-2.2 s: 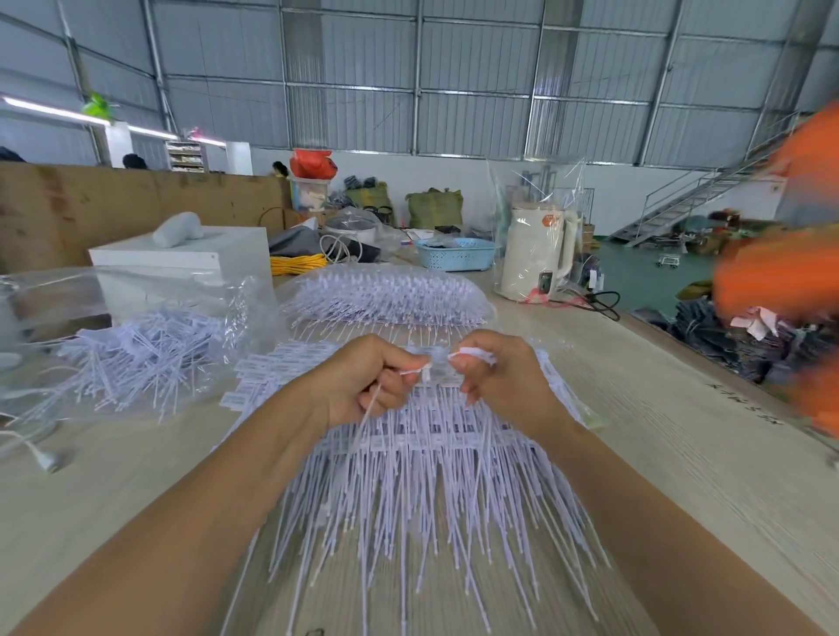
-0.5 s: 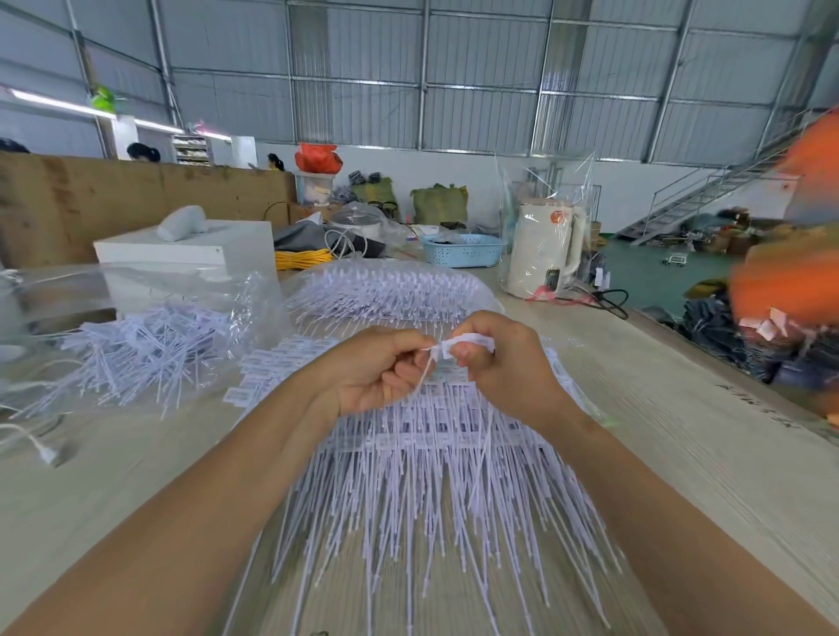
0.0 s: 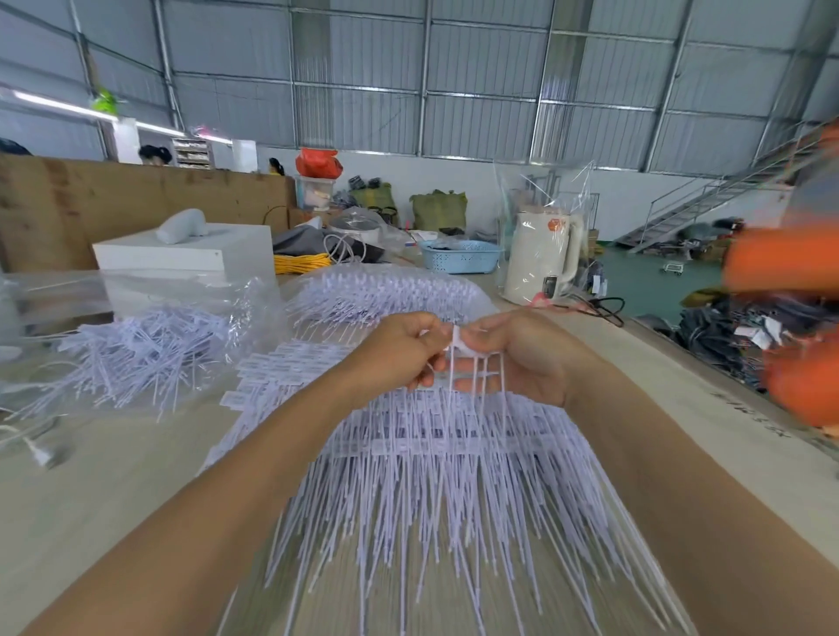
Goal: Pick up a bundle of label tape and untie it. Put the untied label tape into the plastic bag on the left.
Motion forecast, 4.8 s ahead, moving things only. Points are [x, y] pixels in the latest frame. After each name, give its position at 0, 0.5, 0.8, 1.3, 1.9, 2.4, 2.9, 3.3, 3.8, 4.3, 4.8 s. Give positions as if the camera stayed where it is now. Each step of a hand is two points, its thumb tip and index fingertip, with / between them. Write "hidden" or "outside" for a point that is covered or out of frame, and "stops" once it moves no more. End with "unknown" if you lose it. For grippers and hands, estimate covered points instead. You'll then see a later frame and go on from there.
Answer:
white string label tag bundle: [463, 354] [454, 351] [458, 349] [457, 346] [447, 364] [449, 355] [342, 358] [105, 348] [150, 320] hidden hidden
left hand: [449, 327]/[447, 349] [436, 304]/[445, 313] [469, 388]/[473, 397] [463, 373]/[476, 385] [437, 386]/[467, 396] [414, 374]/[428, 395] [317, 379]/[325, 410] [91, 363]/[106, 381] [154, 336]/[159, 338] [183, 344]/[172, 336] [448, 416]/[440, 398]
right hand: [450, 341]/[444, 347] [439, 327]/[438, 328] [451, 322]/[447, 305] [451, 314]/[447, 321] [440, 323]/[420, 331] [447, 317]/[434, 314] [350, 341]/[336, 341] [196, 397]/[194, 376] [253, 401]/[231, 400] [262, 393]/[247, 386] [511, 393]/[497, 388]

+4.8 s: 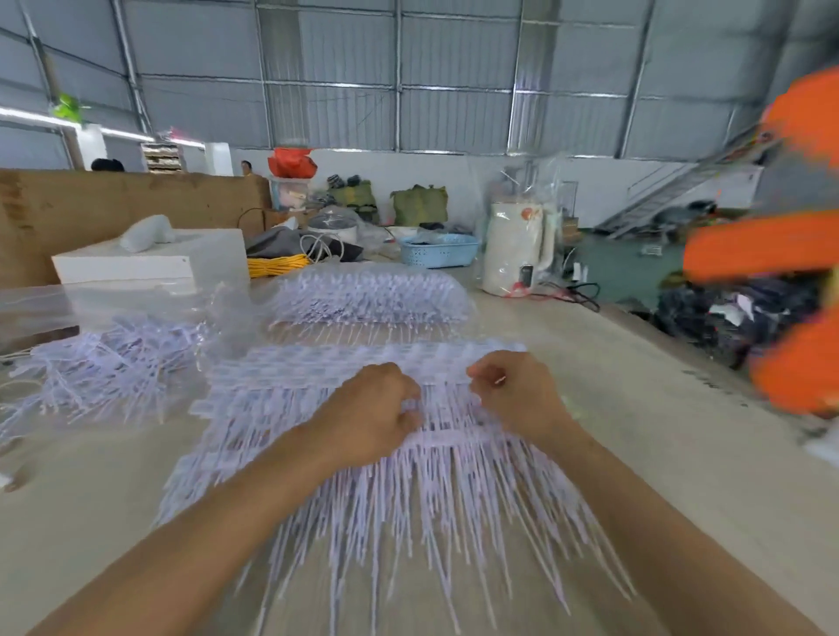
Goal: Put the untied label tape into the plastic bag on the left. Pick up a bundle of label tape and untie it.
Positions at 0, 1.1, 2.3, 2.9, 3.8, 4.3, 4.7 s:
white string label tag bundle: [439, 399] [466, 351] [492, 369] [493, 360] [481, 378] [466, 374] [456, 365]
left hand: [423, 408]/[416, 391] [442, 350]/[439, 334] [506, 357]/[485, 364] [481, 369]/[505, 363] [486, 363]/[466, 384] [462, 367]/[465, 389] [470, 373]/[452, 376]
right hand: [486, 382]/[472, 378] [528, 352]/[514, 337] [508, 360]/[505, 379] [516, 335]/[516, 350] [494, 361]/[492, 378] [514, 340]/[513, 346] [451, 342]/[450, 354]

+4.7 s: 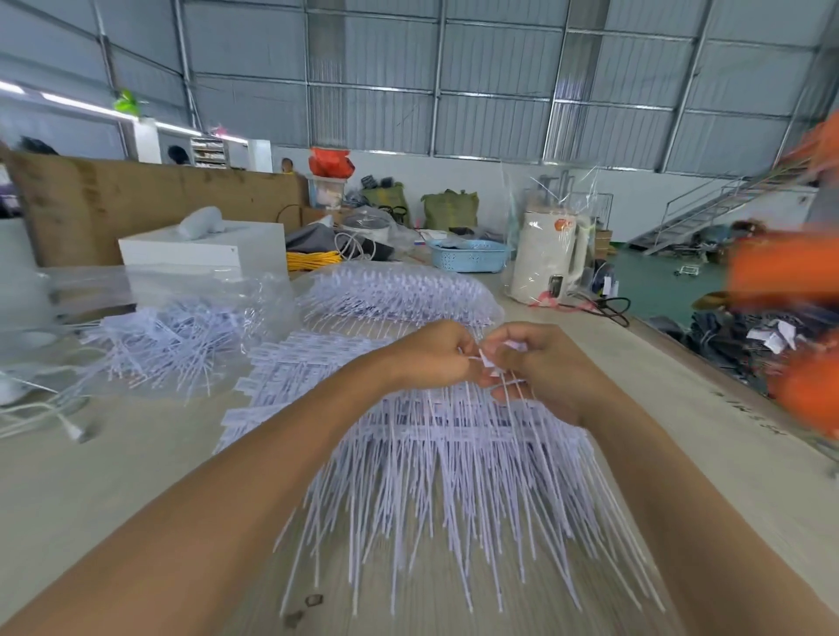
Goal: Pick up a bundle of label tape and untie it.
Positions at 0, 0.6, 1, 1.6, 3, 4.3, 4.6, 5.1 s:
white string label tag bundle: [482, 365] [455, 373] [458, 377] [443, 382] [457, 371] [456, 380] [457, 385] [460, 373]
left hand: [495, 374]/[477, 375] [456, 373]/[421, 382] [448, 370]/[431, 388] [456, 362]/[442, 382] [450, 373]/[430, 385] [439, 391]/[442, 395] [443, 391]/[433, 398] [440, 379]/[432, 395]
right hand: [479, 343]/[477, 354] [455, 361]/[453, 373] [453, 366]/[449, 377] [511, 344]/[514, 345] [472, 369]/[469, 371] [458, 363]/[460, 370] [452, 378]/[451, 383] [465, 365]/[460, 364]

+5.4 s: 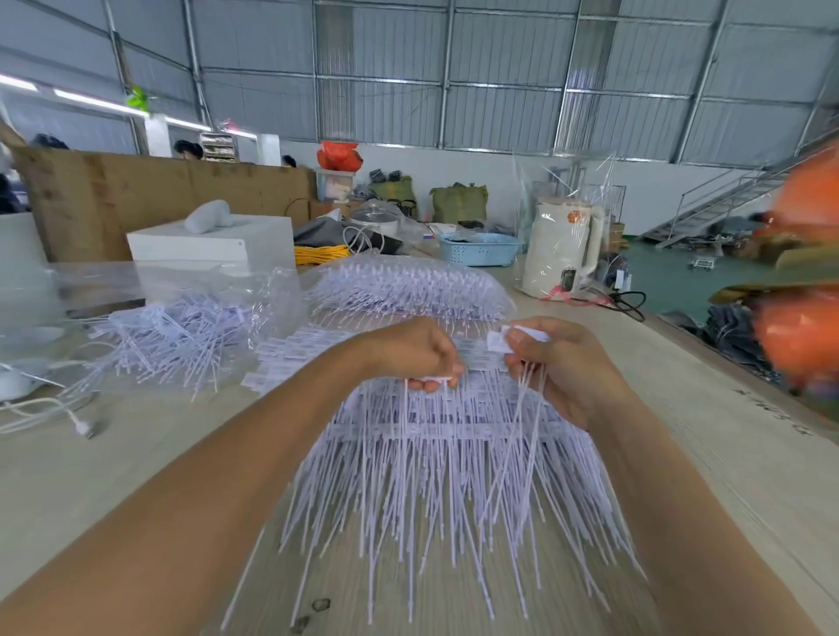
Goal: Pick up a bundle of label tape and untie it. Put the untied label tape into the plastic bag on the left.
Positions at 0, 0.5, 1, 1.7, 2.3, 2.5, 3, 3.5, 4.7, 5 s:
white string label tag bundle: [514, 357] [506, 343] [467, 340] [296, 348] [154, 325] [172, 311] hidden hidden hidden hidden
white string label tag bundle: hidden hidden hidden hidden hidden hidden [346, 398] [436, 410] [459, 386] [457, 380]
left hand: [462, 366]/[453, 384] [491, 340]/[492, 369] [463, 366]/[472, 370] [270, 384]/[280, 398] [135, 332]/[140, 340] [171, 326]/[176, 332] [315, 367]/[311, 373] [424, 402]/[419, 386] [470, 364]/[439, 390] [463, 364]/[446, 384]
right hand: [504, 335]/[501, 336] [505, 327]/[496, 313] [470, 321]/[465, 312] [296, 349]/[298, 329] [191, 363]/[184, 350] [208, 353]/[199, 345] [378, 362]/[367, 359] [472, 403]/[463, 399] [469, 371]/[464, 382] [468, 365]/[470, 383]

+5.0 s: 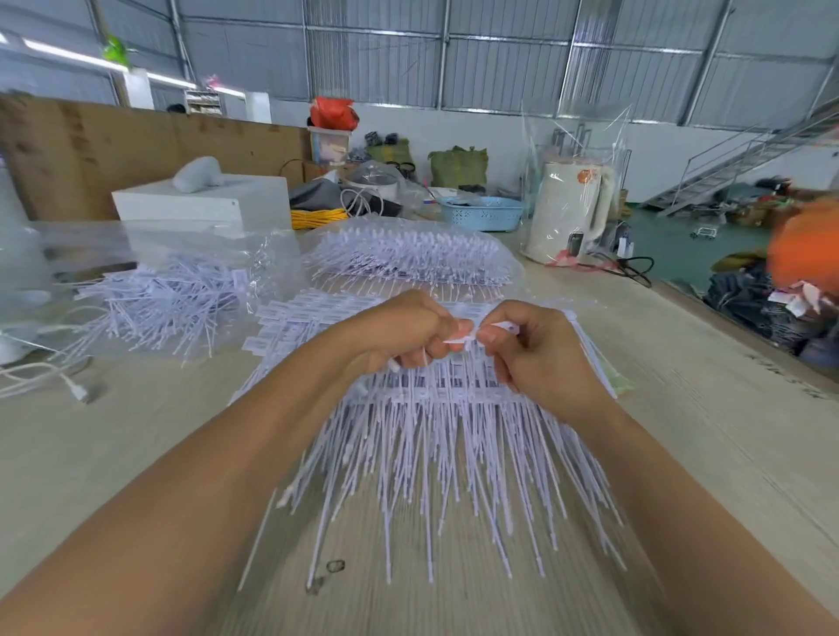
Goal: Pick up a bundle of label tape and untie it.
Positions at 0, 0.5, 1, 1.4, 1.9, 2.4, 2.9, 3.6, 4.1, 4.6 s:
white string label tag bundle: [469, 341] [467, 355] [467, 343] [472, 341] [445, 350] [458, 341] [458, 343] [471, 339] [480, 328] [479, 327]
left hand: [475, 325]/[458, 346] [451, 358]/[457, 363] [474, 344]/[459, 370] [473, 323]/[457, 355] [426, 352]/[445, 368] [459, 352]/[438, 353] [455, 332]/[450, 344] [428, 351]/[466, 351] [456, 332]/[446, 353] [459, 316]/[436, 338]
right hand: [480, 326]/[483, 344] [467, 329]/[469, 337] [471, 326]/[472, 326] [477, 326]/[473, 342] [513, 312]/[511, 319] [456, 328]/[453, 343] [463, 322]/[455, 330] [483, 318]/[483, 324] [478, 310]/[475, 313] [476, 313]/[480, 328]

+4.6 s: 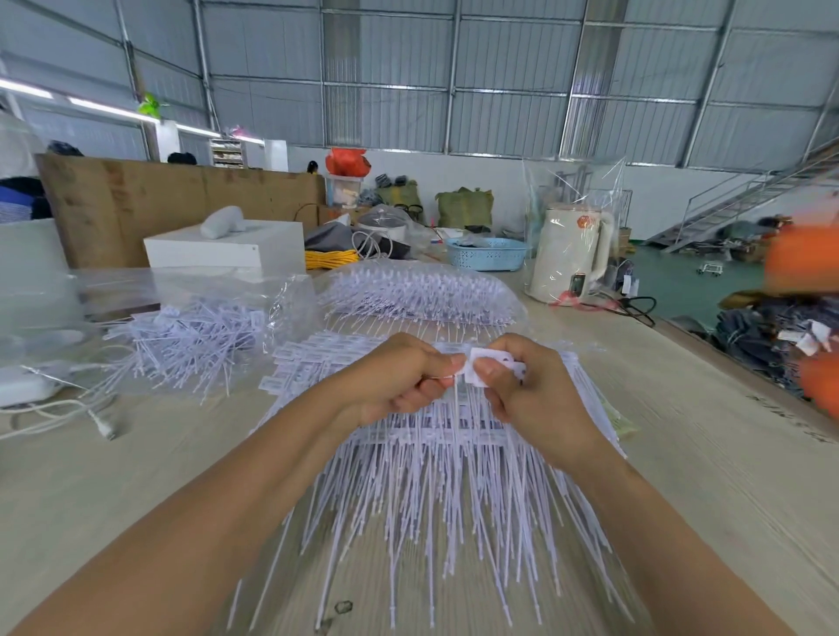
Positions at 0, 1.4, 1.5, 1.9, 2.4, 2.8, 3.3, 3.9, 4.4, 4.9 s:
white string label tag bundle: [482, 371] [515, 368] [519, 367] [508, 375] [521, 356] [559, 320] [443, 340] [369, 331] [167, 337] [205, 311]
left hand: [464, 360]/[441, 381] [542, 416]/[533, 410] [541, 415]/[538, 409] [531, 390]/[540, 410] [523, 373]/[537, 401] [564, 439]/[561, 477] [453, 374]/[470, 391] [361, 362]/[375, 383] [175, 341]/[177, 354] [219, 329]/[213, 326]
right hand: [479, 358]/[483, 372] [523, 324]/[520, 332] [528, 323]/[526, 331] [512, 328]/[491, 329] [514, 324]/[503, 311] [550, 268]/[544, 256] [447, 308]/[450, 303] [358, 345]/[361, 341] [183, 385]/[189, 367] [249, 393]/[235, 384]

